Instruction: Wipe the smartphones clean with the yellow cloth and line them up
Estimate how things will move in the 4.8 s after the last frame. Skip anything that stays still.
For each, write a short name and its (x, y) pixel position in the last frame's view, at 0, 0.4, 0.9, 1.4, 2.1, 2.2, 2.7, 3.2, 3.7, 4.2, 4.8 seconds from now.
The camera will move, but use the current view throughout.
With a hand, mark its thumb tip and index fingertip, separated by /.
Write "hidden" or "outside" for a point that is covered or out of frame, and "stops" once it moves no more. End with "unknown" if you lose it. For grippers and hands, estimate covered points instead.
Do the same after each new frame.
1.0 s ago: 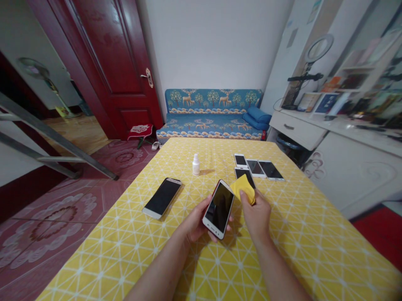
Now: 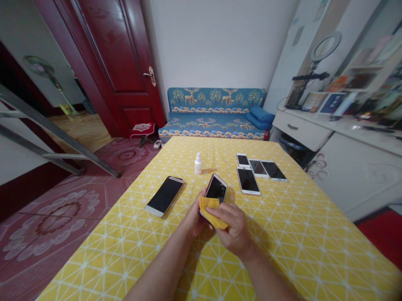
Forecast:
white smartphone in red-brown case: (214, 194) (211, 199) (214, 205) (206, 192) (210, 198) (211, 199) (211, 195) (210, 187) (205, 183) (204, 183) (208, 186)
yellow cloth: (212, 212) (242, 197) (232, 198) (211, 213) (241, 194) (240, 194) (232, 204) (232, 201) (220, 204) (236, 211) (224, 200)
left hand: (205, 189)/(218, 200) (203, 188)/(220, 194) (208, 191)/(224, 199) (197, 186)/(206, 188) (202, 187)/(223, 192) (202, 188)/(225, 194) (202, 187)/(218, 189) (201, 187)/(204, 184) (203, 188)/(199, 180) (198, 188)/(195, 182) (203, 189)/(202, 184)
right hand: (217, 222)/(206, 211) (239, 198)/(236, 198) (232, 202)/(226, 191) (217, 222)/(206, 211) (241, 195)/(238, 192) (239, 196)/(236, 190) (230, 204)/(226, 202) (233, 205)/(228, 199) (225, 213)/(216, 203) (233, 208)/(230, 204) (230, 209)/(222, 195)

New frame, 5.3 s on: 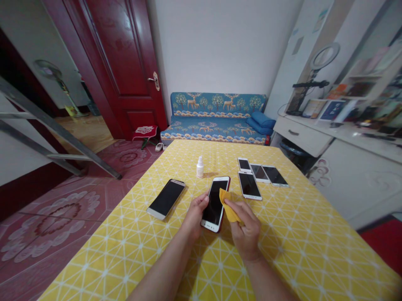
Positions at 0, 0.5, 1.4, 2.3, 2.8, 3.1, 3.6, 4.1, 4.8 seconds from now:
white smartphone in red-brown case: (215, 202) (220, 213) (217, 213) (217, 214) (210, 199) (206, 198) (218, 213) (214, 204) (203, 192)
yellow cloth: (229, 206) (244, 204) (240, 201) (228, 202) (206, 226) (215, 216) (240, 198) (215, 211) (216, 213)
left hand: (212, 196)/(216, 189) (218, 201)/(224, 195) (216, 199)/(230, 206) (217, 201)/(225, 206) (204, 193)/(224, 197) (199, 191)/(218, 190) (213, 199)/(232, 203) (209, 196)/(219, 199) (196, 189)/(206, 183)
right hand: (234, 213)/(226, 201) (246, 209)/(241, 197) (241, 199)/(238, 197) (234, 213)/(225, 196) (212, 233)/(200, 225) (220, 222)/(210, 216) (243, 204)/(237, 190) (222, 220)/(209, 207) (224, 222)/(212, 209)

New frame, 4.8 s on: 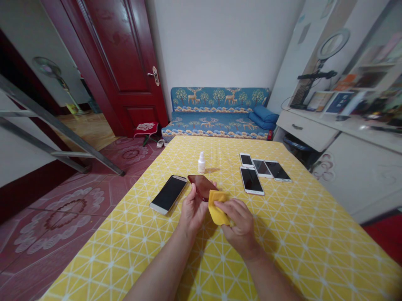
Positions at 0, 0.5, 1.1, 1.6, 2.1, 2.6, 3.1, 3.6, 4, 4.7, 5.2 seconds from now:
white smartphone in red-brown case: (205, 187) (208, 188) (213, 189) (220, 205) (214, 196) (209, 186) (228, 191) (283, 196) (277, 195) (271, 186) (270, 185)
yellow cloth: (218, 207) (221, 207) (229, 208) (236, 199) (235, 194) (220, 197) stops
right hand: (226, 217)/(214, 204) (228, 215)/(217, 203) (234, 213)/(223, 204) (240, 203)/(232, 196) (236, 199)/(233, 188) (227, 203)/(218, 207) (243, 204)/(238, 201) (295, 206)/(297, 208) (284, 205)/(289, 207) (277, 196)/(283, 197) (276, 195)/(278, 193)

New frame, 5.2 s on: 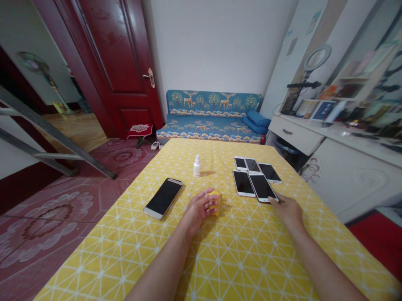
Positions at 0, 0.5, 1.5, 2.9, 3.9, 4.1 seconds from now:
yellow cloth: (215, 201) (215, 201) (211, 203) (241, 191) (238, 192) (237, 193)
gold smartphone: (163, 197) (163, 197) (166, 194) (214, 206) (227, 214) (227, 219)
left hand: (211, 195)/(213, 191) (211, 195)/(213, 190) (175, 194)/(162, 184) (210, 199)/(216, 197) (220, 204)/(233, 204) (224, 208)/(234, 204)

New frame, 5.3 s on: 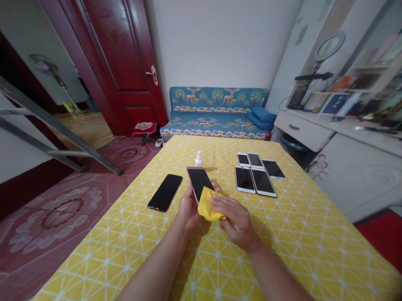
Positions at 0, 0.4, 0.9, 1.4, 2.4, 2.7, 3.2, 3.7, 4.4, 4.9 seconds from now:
yellow cloth: (210, 206) (239, 192) (236, 197) (225, 196) (228, 201) (216, 212) (240, 194) (227, 202) (213, 219) (223, 209)
gold smartphone: (202, 187) (210, 191) (221, 199) (216, 199) (223, 214) (217, 197) (219, 208) (219, 208) (209, 192) (212, 194)
left hand: (194, 181)/(213, 183) (200, 184)/(218, 186) (215, 193)/(228, 198) (210, 190)/(227, 197) (222, 196)/(237, 213) (212, 190)/(221, 204) (213, 192)/(233, 208) (215, 193)/(230, 206) (202, 187)/(214, 189) (207, 190)/(211, 193)
right hand: (222, 216)/(211, 209) (246, 191)/(242, 193) (239, 192)/(237, 199) (227, 199)/(225, 192) (230, 198)/(229, 199) (217, 212)/(216, 214) (242, 193)/(241, 193) (228, 200)/(227, 202) (217, 219)/(215, 222) (228, 211)/(225, 210)

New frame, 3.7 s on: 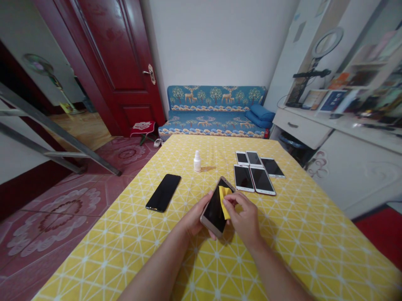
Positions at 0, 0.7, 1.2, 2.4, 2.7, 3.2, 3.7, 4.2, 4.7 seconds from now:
yellow cloth: (225, 201) (212, 219) (222, 208) (234, 199) (225, 201) (218, 205) (232, 201) (227, 201) (235, 196)
gold smartphone: (217, 207) (207, 191) (211, 193) (210, 191) (209, 188) (203, 184) (207, 189) (216, 199) (219, 201)
left hand: (214, 192)/(228, 205) (201, 186)/(213, 189) (205, 190)/(209, 192) (213, 190)/(204, 195) (210, 189)/(203, 196) (207, 187)/(202, 188) (203, 186)/(204, 189) (216, 194)/(220, 188) (226, 221)/(226, 191)
right hand: (227, 200)/(225, 202) (215, 219)/(213, 222) (227, 210)/(224, 210) (237, 193)/(236, 192) (226, 201)/(225, 201) (219, 206)/(216, 206) (234, 198)/(233, 198) (229, 202)/(227, 203) (237, 197)/(237, 196)

